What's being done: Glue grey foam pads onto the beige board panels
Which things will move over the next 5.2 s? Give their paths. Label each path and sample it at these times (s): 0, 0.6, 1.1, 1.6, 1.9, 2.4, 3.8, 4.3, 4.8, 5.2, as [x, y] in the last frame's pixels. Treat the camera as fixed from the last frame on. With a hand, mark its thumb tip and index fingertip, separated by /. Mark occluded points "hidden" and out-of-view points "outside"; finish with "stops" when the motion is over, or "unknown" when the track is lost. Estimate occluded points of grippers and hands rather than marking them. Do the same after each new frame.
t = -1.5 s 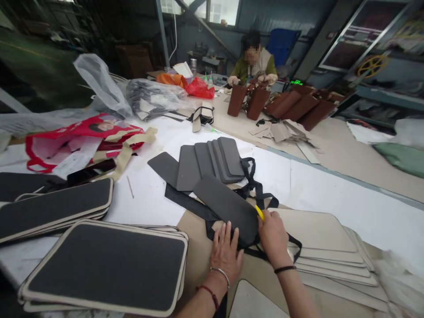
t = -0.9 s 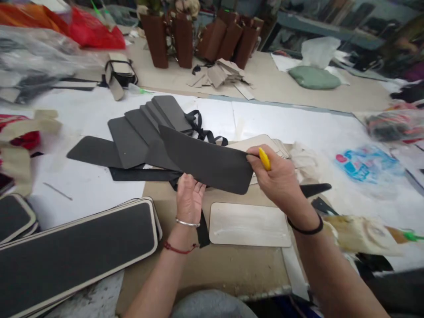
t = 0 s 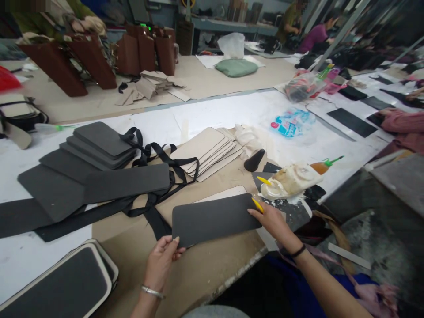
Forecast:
beige board panel: [221, 194] [221, 194] [221, 194] [221, 194] [221, 194] [221, 194] [211, 215] stops
yellow-handled glue brush: [258, 207] [249, 197] [249, 196] [250, 195] [249, 195] [248, 196] [251, 194] stops
left hand: [180, 237]/[176, 241] [184, 235]/[183, 246] [184, 234]/[183, 246] [183, 236]/[183, 246] [184, 236]/[183, 246] [182, 235]/[187, 217] [179, 216]/[173, 228] [179, 218]/[173, 229] [182, 221]/[176, 231] [181, 222]/[175, 232]
right hand: [251, 209]/[254, 210] [246, 198]/[251, 200] [246, 198]/[251, 200] [245, 198]/[251, 199] [245, 199]/[250, 199] [245, 199]/[250, 200] [243, 200]/[252, 203] stops

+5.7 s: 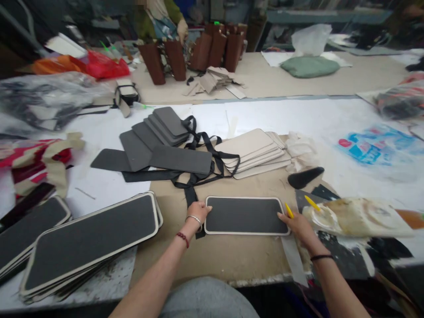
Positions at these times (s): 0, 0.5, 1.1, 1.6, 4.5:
grey foam pad: [245, 216] [148, 217] [90, 236] [101, 231] [101, 231]
beige board panel: [245, 216] [149, 218] [91, 238] [102, 232] [102, 232]
yellow-handled glue brush: [290, 213] [218, 188] [162, 199] [212, 180] [329, 246]
stack of beige board panels: [246, 147] [246, 147] [246, 147] [246, 147] [234, 208]
left hand: [214, 208]/[209, 214] [90, 220]/[79, 232] [38, 243]/[15, 261] [134, 222]/[138, 214] [204, 191]/[200, 187]
right hand: [282, 215]/[290, 224] [204, 196]/[216, 202] [151, 208]/[158, 211] [206, 179]/[208, 185] [302, 235]/[312, 241]

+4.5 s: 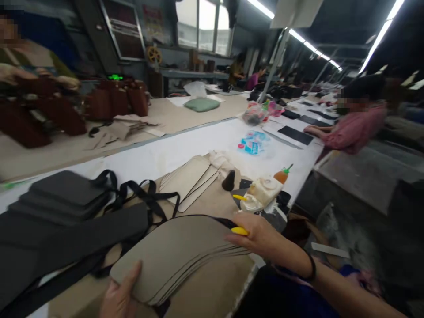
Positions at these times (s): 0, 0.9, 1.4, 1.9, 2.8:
yellow-handled glue brush: [241, 231] hidden hidden [237, 224] [258, 192]
stack of beige board panels: [178, 252] [186, 250] [157, 263] [189, 258] [196, 256]
left hand: [137, 259]/[135, 255] [149, 276]/[145, 276] [161, 276]/[152, 277] [153, 284]/[149, 275] [163, 291]/[149, 290]

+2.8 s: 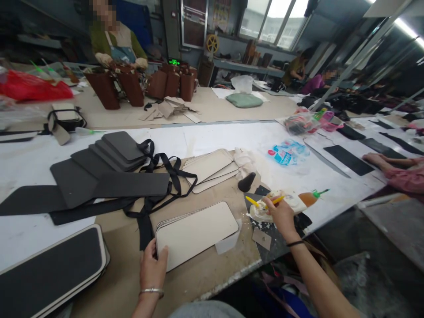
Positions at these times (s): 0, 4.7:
left hand: [165, 245]/[155, 240] outside

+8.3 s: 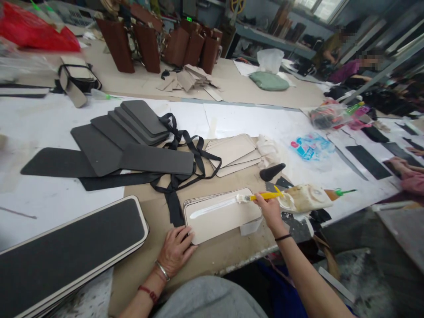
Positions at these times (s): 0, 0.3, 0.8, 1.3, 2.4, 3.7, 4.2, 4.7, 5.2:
yellow-handled glue brush: [263, 196] [274, 195] [222, 219] [275, 207] [271, 207] [227, 203] [222, 229] [277, 219] [219, 220]
right hand: [256, 193]/[257, 194] [268, 192]/[268, 194] [219, 217]/[220, 217] [269, 204]/[269, 205] [266, 205]/[265, 205] [224, 200]/[224, 201] [223, 224]/[222, 224] [273, 217]/[273, 217] [217, 219]/[216, 219]

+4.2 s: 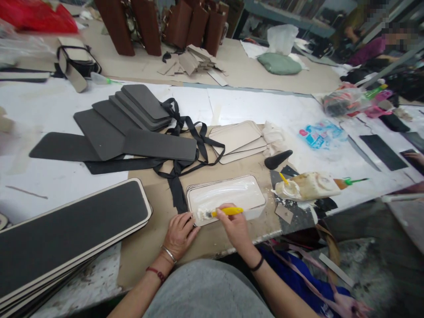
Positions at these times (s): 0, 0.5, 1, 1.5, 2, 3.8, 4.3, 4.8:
yellow-handled glue brush: [223, 212] [280, 204] [221, 204] [277, 194] [254, 218] [192, 139] [202, 139] [273, 195]
grey foam pad: [160, 146] [160, 146] [160, 146] [160, 146] [160, 146] [167, 147] [176, 137] [205, 175]
right hand: [225, 207]/[224, 208] [276, 202]/[276, 203] [218, 202]/[218, 203] [272, 192]/[270, 192] [250, 217]/[246, 214] [195, 147]/[193, 140] [207, 140]/[201, 143] [259, 201]/[258, 199]

